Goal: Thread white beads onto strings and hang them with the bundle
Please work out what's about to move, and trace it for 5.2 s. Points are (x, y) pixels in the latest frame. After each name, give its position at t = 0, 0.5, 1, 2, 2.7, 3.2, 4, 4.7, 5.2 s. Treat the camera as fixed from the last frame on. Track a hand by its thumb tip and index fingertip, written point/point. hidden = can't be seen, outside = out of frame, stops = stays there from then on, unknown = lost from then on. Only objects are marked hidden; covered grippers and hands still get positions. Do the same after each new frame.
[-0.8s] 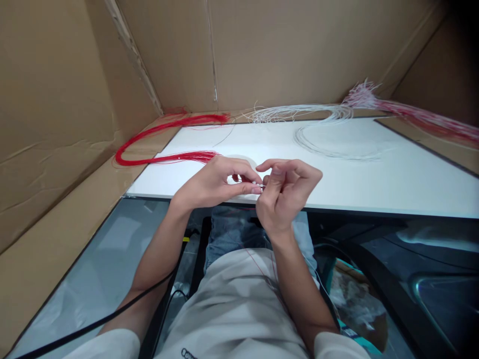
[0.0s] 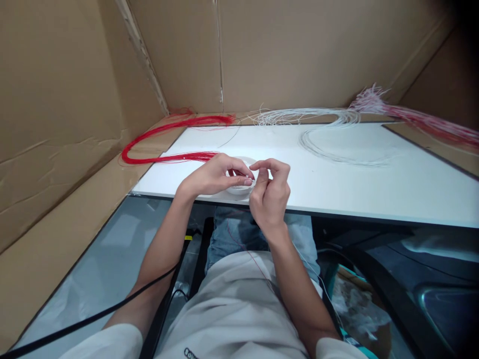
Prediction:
thin red and white strings: (256, 182) (256, 181) (262, 179) (275, 174) (269, 177) (261, 173) (269, 171) (269, 175) (265, 177)
small white bead: hidden hidden (245, 170) (265, 166) (258, 169) (256, 171) (258, 170) stops
left hand: (253, 184)/(252, 185) (253, 185)/(253, 186) (249, 173)/(252, 169) (261, 165)/(260, 169) (259, 170)/(253, 171) (263, 173)/(255, 175) (265, 176)/(266, 173) (268, 177)/(279, 174) (269, 179)/(277, 178)
right hand: (262, 171)/(259, 168) (264, 170)/(261, 168) (273, 164)/(273, 164) (274, 162)/(276, 159) (263, 173)/(259, 174) (258, 174)/(257, 177) (273, 170)/(271, 176) (271, 176)/(271, 182) (269, 178)/(268, 184)

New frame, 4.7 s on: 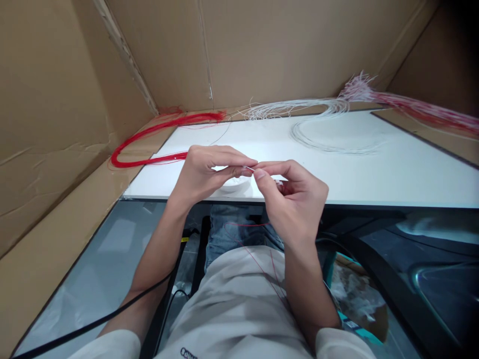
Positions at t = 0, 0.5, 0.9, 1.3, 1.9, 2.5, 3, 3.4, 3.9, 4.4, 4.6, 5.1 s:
left hand: (254, 173)/(264, 168) (255, 174)/(262, 173) (254, 175)/(262, 174) (254, 174)/(264, 173) (252, 175)/(253, 164) (247, 169)/(245, 172) (257, 170)/(246, 174) (252, 167)/(244, 172) (230, 168)/(227, 166) (236, 165)/(237, 168) (250, 159)/(247, 162) (254, 159)/(254, 166)

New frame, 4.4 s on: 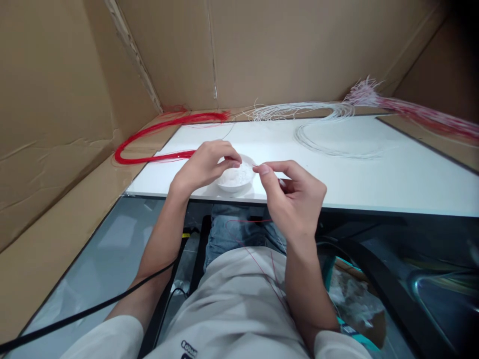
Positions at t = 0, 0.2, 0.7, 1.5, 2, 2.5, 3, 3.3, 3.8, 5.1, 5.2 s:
thin red and white strings: (257, 168) (263, 165) (266, 166) (268, 172) (274, 175) (275, 174) (279, 172) stops
left hand: (241, 165)/(241, 168) (256, 160)/(252, 162) (260, 160)/(260, 167) (262, 165)/(260, 171) (270, 169)/(265, 175) (271, 168)/(264, 175) (275, 171)/(267, 173) (276, 171)/(270, 173) (278, 173)/(272, 174) (277, 172)/(274, 173) (277, 172)/(276, 174)
right hand: (261, 168)/(257, 175) (266, 165)/(262, 171) (270, 167)/(266, 175) (274, 174)/(269, 178) (284, 177)/(275, 182) (283, 175)/(276, 180) (288, 171)/(281, 178) stops

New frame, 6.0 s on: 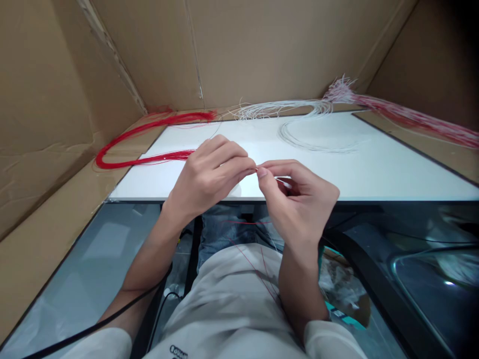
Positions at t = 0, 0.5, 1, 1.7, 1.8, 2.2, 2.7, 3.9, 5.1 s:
thin red and white strings: (257, 170) (252, 166) (250, 164) (256, 169) (250, 167) (258, 171) (259, 178) (258, 180) (257, 175)
small white bead: hidden (245, 160) (245, 161) (244, 163) (244, 164) (246, 165) (252, 172) stops
left hand: (254, 169)/(254, 172) (247, 157)/(244, 156) (253, 167)/(243, 160) (247, 164)/(241, 158) (248, 164)/(242, 156) (256, 171)/(247, 168) (264, 181)/(254, 174) (264, 185)/(257, 172) (263, 185)/(260, 173)
right hand: (261, 171)/(256, 180) (255, 167)/(250, 172) (254, 166)/(249, 171) (263, 173)/(251, 171) (252, 170)/(247, 177) (265, 171)/(259, 188) (261, 175)/(257, 191) (260, 177)/(256, 194) (263, 175)/(259, 191)

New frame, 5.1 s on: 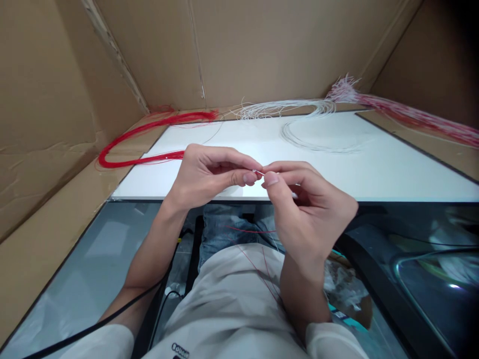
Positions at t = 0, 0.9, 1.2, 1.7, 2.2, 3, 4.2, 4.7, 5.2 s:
thin red and white strings: (260, 174) (256, 180) (258, 172) (259, 176) (265, 176) (262, 174) (265, 179) (261, 184) (256, 185)
small white bead: (254, 172) (247, 175) (251, 166) (254, 171) (256, 168) hidden (255, 170) (251, 177) (248, 181)
left hand: (267, 184)/(264, 172) (258, 187)/(262, 167) (260, 182)/(255, 170) (261, 179)/(261, 171) (267, 170)/(256, 171) (264, 168)/(254, 170) (264, 182)/(255, 105) (261, 187)/(266, 115) (250, 192)/(261, 131)
right hand: (267, 174)/(263, 190) (256, 182)/(256, 193) (259, 179)/(259, 184) (258, 180)/(255, 183) (251, 180)/(255, 173) (271, 178)/(263, 176) (266, 180)/(272, 197) (262, 185)/(267, 201) (260, 182)/(258, 192)

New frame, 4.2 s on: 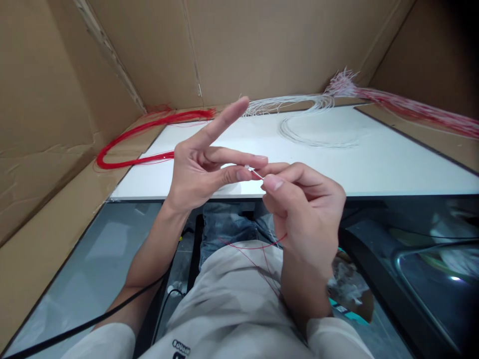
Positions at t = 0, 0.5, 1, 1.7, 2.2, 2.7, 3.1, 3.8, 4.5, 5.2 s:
thin red and white strings: (258, 176) (254, 181) (250, 182) (251, 180) (249, 181) (248, 182) (249, 181) (250, 179) (259, 183) (260, 183)
small white bead: (248, 168) (244, 174) (241, 178) (242, 178) (240, 177) (239, 177) (242, 177) (247, 177) (252, 176) hidden
left hand: (257, 179)/(246, 102) (255, 185)/(257, 111) (245, 189)/(252, 128) (248, 186)/(259, 122) (248, 184)/(257, 121) (248, 187)/(257, 123) (247, 182)/(249, 119) (248, 176)/(246, 117) (250, 172)/(242, 119) (251, 173)/(247, 120)
right hand: (260, 177)/(266, 194) (256, 182)/(261, 198) (254, 179)/(252, 190) (254, 178)/(254, 187) (254, 182)/(252, 190) (250, 184)/(249, 190) (252, 181)/(250, 188) (249, 179)/(248, 181) (250, 178)/(252, 181) (250, 179)/(254, 182)

